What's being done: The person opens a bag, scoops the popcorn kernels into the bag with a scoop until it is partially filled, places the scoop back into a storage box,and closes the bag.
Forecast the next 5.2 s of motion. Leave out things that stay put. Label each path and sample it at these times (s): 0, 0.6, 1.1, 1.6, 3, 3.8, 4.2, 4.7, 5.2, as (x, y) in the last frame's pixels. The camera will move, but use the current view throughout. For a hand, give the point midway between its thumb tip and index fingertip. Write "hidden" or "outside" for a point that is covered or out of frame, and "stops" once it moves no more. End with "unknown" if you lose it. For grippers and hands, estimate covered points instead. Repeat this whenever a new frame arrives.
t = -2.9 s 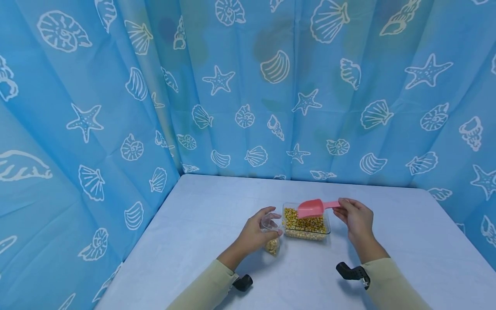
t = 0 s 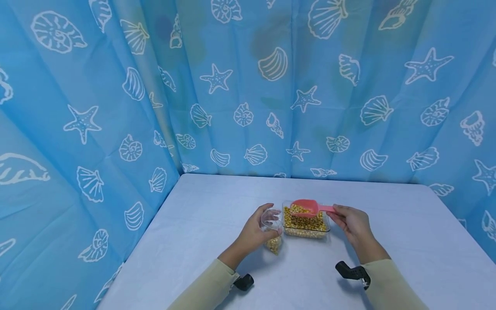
pink plastic scoop: (308, 208) (306, 205) (300, 206) (298, 209) (295, 207) (295, 206) (310, 204) (322, 209) (325, 213)
right hand: (336, 202) (332, 192) (326, 192) (323, 191) (318, 188) (318, 185) (332, 184) (341, 190) (342, 190)

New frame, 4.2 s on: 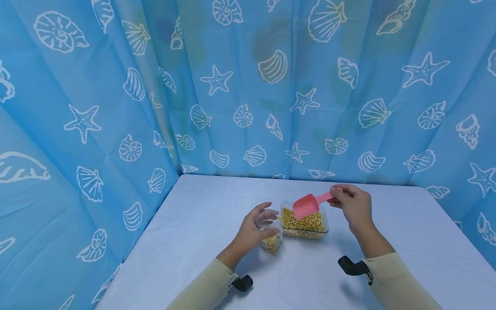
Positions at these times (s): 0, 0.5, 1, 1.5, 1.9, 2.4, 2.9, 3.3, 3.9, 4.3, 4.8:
pink plastic scoop: (309, 205) (320, 210) (323, 214) (317, 218) (314, 220) (311, 221) (311, 219) (310, 216) (310, 209) (301, 208) (297, 210)
right hand: (331, 185) (339, 191) (341, 192) (337, 200) (337, 206) (334, 209) (335, 212) (337, 209) (336, 196) (327, 194) (323, 194)

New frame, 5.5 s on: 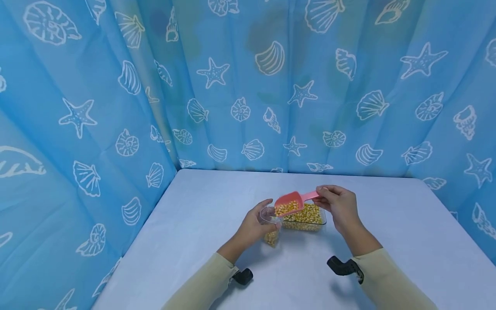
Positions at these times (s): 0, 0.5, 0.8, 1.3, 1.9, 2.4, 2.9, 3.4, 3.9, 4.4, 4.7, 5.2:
pink plastic scoop: (292, 202) (293, 203) (292, 203) (292, 202) (303, 199) (309, 208) (307, 209) (302, 207) (298, 208) (296, 205) (301, 203) (302, 197)
left hand: (280, 209) (281, 209) (281, 209) (280, 209) (278, 208) (275, 203) (269, 200) (275, 211) stops
right hand: (318, 185) (317, 185) (316, 185) (314, 182) (328, 183) (334, 196) (332, 199) (325, 196) (320, 197) (320, 196) (326, 197) (328, 186)

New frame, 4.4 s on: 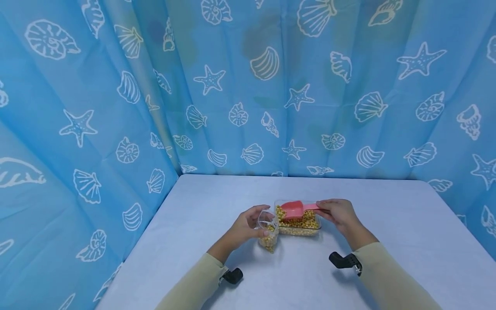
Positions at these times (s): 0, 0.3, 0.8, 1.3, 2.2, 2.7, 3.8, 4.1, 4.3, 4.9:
pink plastic scoop: (295, 209) (300, 206) (300, 201) (289, 206) (289, 206) (307, 205) (312, 213) (310, 214) (308, 215) (305, 216)
right hand: (319, 200) (325, 200) (326, 189) (314, 188) (312, 186) (328, 184) (325, 193) (328, 196) (328, 200) (324, 203)

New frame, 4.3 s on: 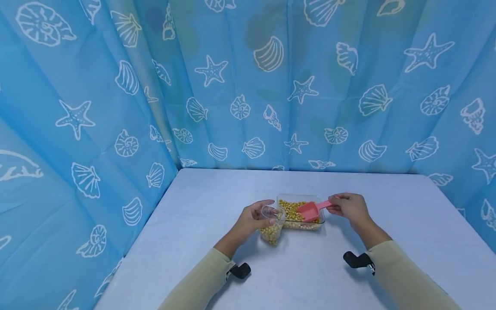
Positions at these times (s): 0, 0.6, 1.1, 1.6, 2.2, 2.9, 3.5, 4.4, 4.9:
pink plastic scoop: (311, 210) (308, 210) (306, 207) (308, 208) (305, 200) (297, 202) stops
right hand: (331, 194) (327, 198) (330, 199) (333, 197) (330, 187) (322, 186) (320, 183) stops

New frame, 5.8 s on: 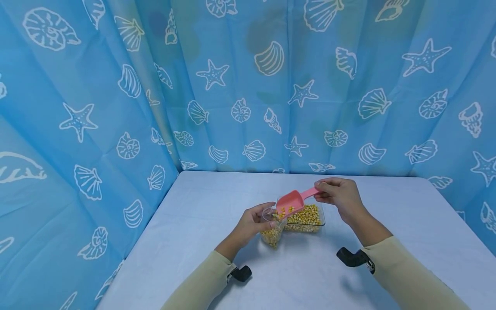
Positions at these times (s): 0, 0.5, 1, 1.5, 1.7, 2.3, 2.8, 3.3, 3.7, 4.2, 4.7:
pink plastic scoop: (293, 202) (293, 202) (293, 202) (301, 201) (305, 203) (306, 209) stops
left hand: (278, 210) (279, 210) (279, 210) (278, 210) (276, 207) (273, 204) (271, 206) (273, 204) (272, 206) (271, 203) (267, 208)
right hand: (316, 181) (315, 180) (313, 180) (327, 183) (331, 188) (329, 197) (336, 201) (301, 226) (279, 233) (282, 228) (292, 224)

